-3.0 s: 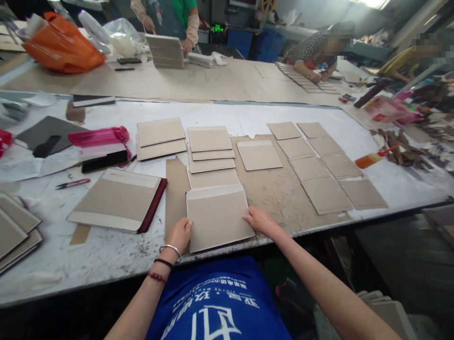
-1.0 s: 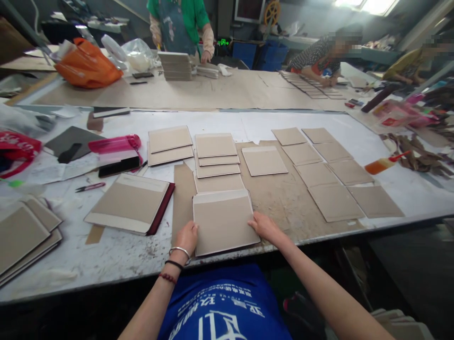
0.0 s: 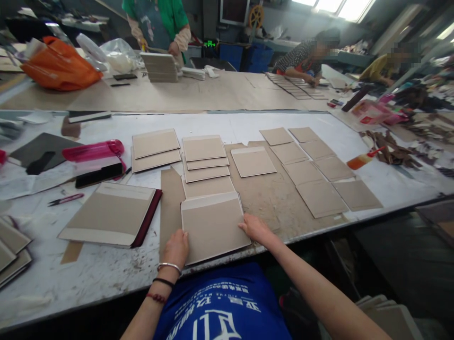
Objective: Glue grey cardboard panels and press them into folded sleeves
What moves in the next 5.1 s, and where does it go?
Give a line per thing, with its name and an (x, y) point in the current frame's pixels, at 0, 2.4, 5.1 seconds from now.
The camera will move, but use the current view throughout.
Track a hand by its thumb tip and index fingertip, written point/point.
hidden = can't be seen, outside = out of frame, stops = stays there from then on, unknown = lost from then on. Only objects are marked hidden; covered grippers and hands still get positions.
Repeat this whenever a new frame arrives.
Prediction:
grey cardboard panel on pale sleeve: (214, 229) (210, 226) (257, 168)
left hand: (186, 234)/(186, 238) (196, 239)/(184, 229) unknown
right hand: (241, 225)/(244, 223) (236, 217)/(241, 206) (308, 209)/(322, 200)

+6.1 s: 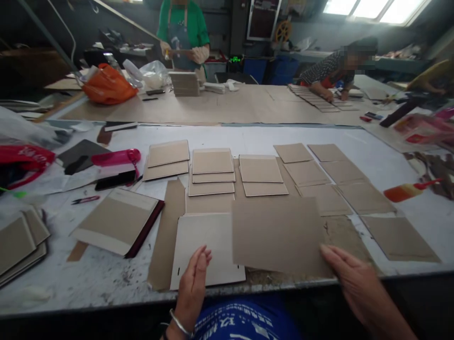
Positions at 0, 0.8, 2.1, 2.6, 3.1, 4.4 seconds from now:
grey cardboard panel: (279, 236) (194, 255) (197, 254) stops
left hand: (203, 257)/(206, 248) (175, 256)/(174, 255) (176, 258)/(174, 257) stops
right hand: (325, 252)/(318, 249) (240, 255)/(243, 263) (239, 257)/(241, 262) stops

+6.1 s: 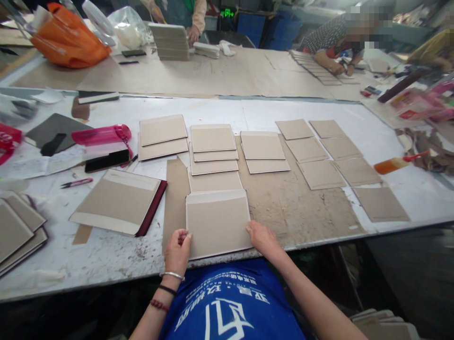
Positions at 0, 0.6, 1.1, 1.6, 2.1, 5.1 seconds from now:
grey cardboard panel: (219, 227) (219, 226) (219, 226) (218, 227) (219, 226) (274, 189)
pale folded sleeve: (216, 196) (216, 196) (216, 196) (216, 196) (216, 196) (274, 187)
left hand: (191, 234)/(188, 233) (187, 239)/(199, 223) (190, 239)/(208, 226) (190, 239)/(209, 227) (218, 226)/(213, 207) (252, 164)/(251, 166)
right hand: (249, 228)/(249, 231) (250, 228)/(249, 232) (249, 228)/(249, 231) (229, 219)/(232, 204) (225, 224)/(223, 205) (297, 179)/(294, 177)

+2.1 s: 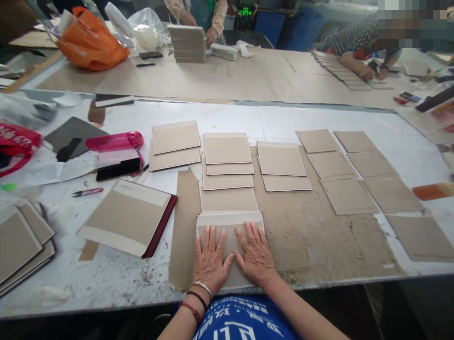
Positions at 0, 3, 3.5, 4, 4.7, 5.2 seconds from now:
grey cardboard panel: (231, 253) (291, 211) (290, 202) stops
pale folded sleeve: (229, 219) (291, 209) (291, 199) stops
grey cardboard panel: (350, 196) (350, 196) (350, 196) (351, 194) (325, 214) (293, 238)
left hand: (230, 254)/(225, 232) (268, 180)/(266, 183) (272, 182)/(270, 186) unknown
right hand: (237, 252)/(236, 230) (320, 202)/(315, 198) (316, 193)/(312, 189) (333, 202)/(336, 199) unknown

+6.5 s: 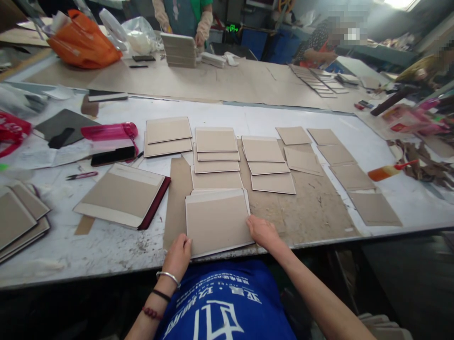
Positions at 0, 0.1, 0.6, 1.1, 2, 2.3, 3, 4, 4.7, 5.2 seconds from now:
left hand: (190, 239)/(189, 246) (190, 240)/(189, 246) (189, 240)/(190, 247) (189, 240)/(188, 248) (190, 240)/(188, 248) (189, 240)/(188, 248) (189, 241)/(187, 248) (190, 240)/(188, 247) (189, 240)/(187, 247) (197, 239)/(212, 227)

